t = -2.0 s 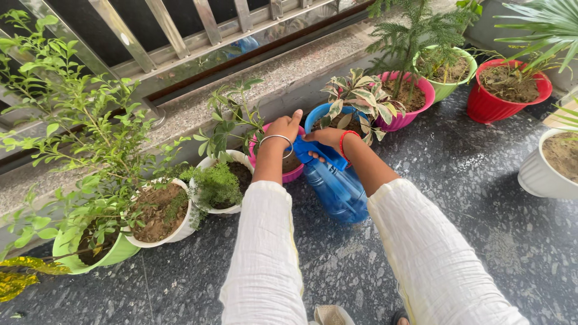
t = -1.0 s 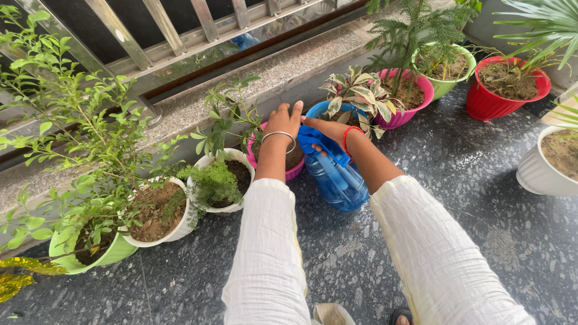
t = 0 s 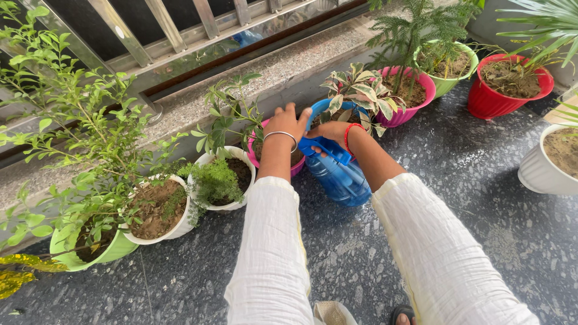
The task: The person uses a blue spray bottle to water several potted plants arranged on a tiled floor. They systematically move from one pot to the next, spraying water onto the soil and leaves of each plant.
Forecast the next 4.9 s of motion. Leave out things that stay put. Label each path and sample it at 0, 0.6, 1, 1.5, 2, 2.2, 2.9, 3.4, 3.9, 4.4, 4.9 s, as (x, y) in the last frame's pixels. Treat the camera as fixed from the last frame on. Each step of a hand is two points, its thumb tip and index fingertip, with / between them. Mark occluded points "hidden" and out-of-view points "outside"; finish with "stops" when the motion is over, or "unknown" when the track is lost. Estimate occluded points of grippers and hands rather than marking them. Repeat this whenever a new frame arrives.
blue spray bottle: (336, 173) (339, 178) (338, 174) (341, 175) (340, 175) (341, 176) (345, 174) (347, 177) (352, 172) (361, 173) (369, 173)
left hand: (308, 111)/(291, 107) (310, 122)/(295, 116) (309, 122)/(295, 117) (311, 120)/(297, 122) (312, 118)/(298, 120) (313, 118)/(300, 121) (318, 118)/(301, 118) (319, 118)/(302, 121) (321, 119)/(306, 124) (326, 119)/(312, 124) (323, 107)/(316, 121)
right hand: (304, 135)/(310, 147) (304, 132)/(310, 147) (306, 134)/(312, 144) (309, 133)/(316, 144) (305, 128)/(316, 146) (306, 135)/(314, 146) (312, 136)/(319, 147) (310, 130)/(318, 148) (319, 135)/(323, 143) (325, 132)/(334, 143) (340, 122)/(347, 137)

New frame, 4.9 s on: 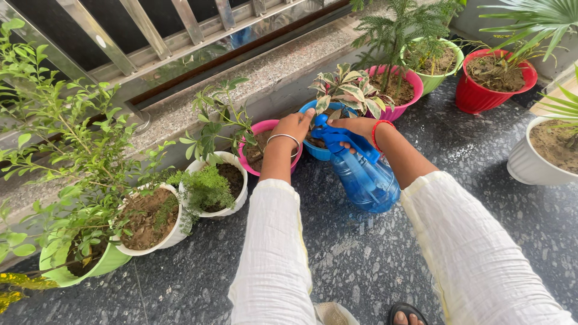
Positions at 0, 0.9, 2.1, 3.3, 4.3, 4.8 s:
blue spray bottle: (360, 173) (360, 168) (362, 165) (367, 173) (364, 173) (372, 173)
left hand: (312, 109)/(306, 123) (311, 108)/(307, 122) (315, 108)/(309, 122) (329, 112)/(322, 129) (331, 122)/(316, 129) (340, 128)/(327, 125)
right hand: (330, 123)/(337, 138) (335, 120)/(338, 132) (337, 121)/(338, 129) (341, 121)/(346, 136) (338, 133)/(342, 144) (342, 136)/(346, 148)

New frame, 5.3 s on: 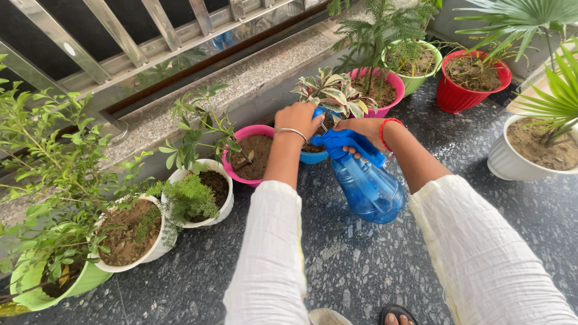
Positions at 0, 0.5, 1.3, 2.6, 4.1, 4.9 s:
blue spray bottle: (364, 181) (383, 174) (370, 163) (366, 164) (426, 132) (424, 121)
left hand: (323, 117)/(313, 113) (313, 89)/(296, 76) (325, 124)/(322, 109) (330, 135)/(320, 127) (427, 60)/(420, 54) (424, 54)/(415, 65)
right hand: (335, 128)/(343, 147) (351, 132)/(357, 146) (351, 119)/(352, 133) (350, 115)/(351, 131) (434, 78)/(423, 93) (441, 71)/(428, 93)

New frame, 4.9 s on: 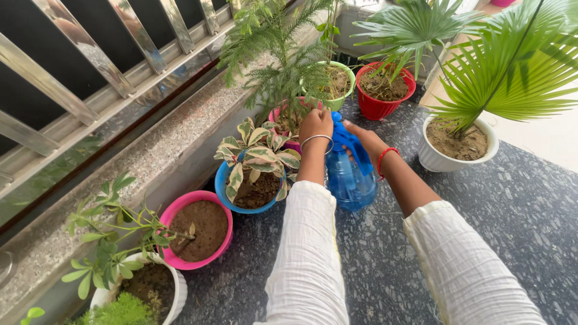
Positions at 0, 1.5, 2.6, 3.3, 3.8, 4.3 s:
left hand: (327, 109)/(324, 117) (328, 124)/(317, 129) (323, 126)/(315, 118) (326, 119)/(318, 110) (333, 124)/(329, 112) (332, 131)/(329, 117)
right hand: (347, 123)/(343, 143) (331, 134)/(335, 152) (332, 145)/(331, 154) (337, 141)/(335, 149) (344, 128)/(344, 149) (341, 132)/(342, 150)

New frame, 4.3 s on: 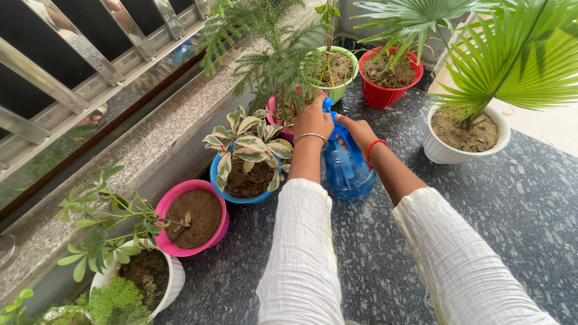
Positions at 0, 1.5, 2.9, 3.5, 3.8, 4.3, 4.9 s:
left hand: (327, 115)/(324, 99) (316, 115)/(321, 99) (311, 116)/(315, 101) (312, 116)/(316, 101) (314, 114)/(318, 99) (321, 118)/(323, 96) (322, 121)/(324, 92)

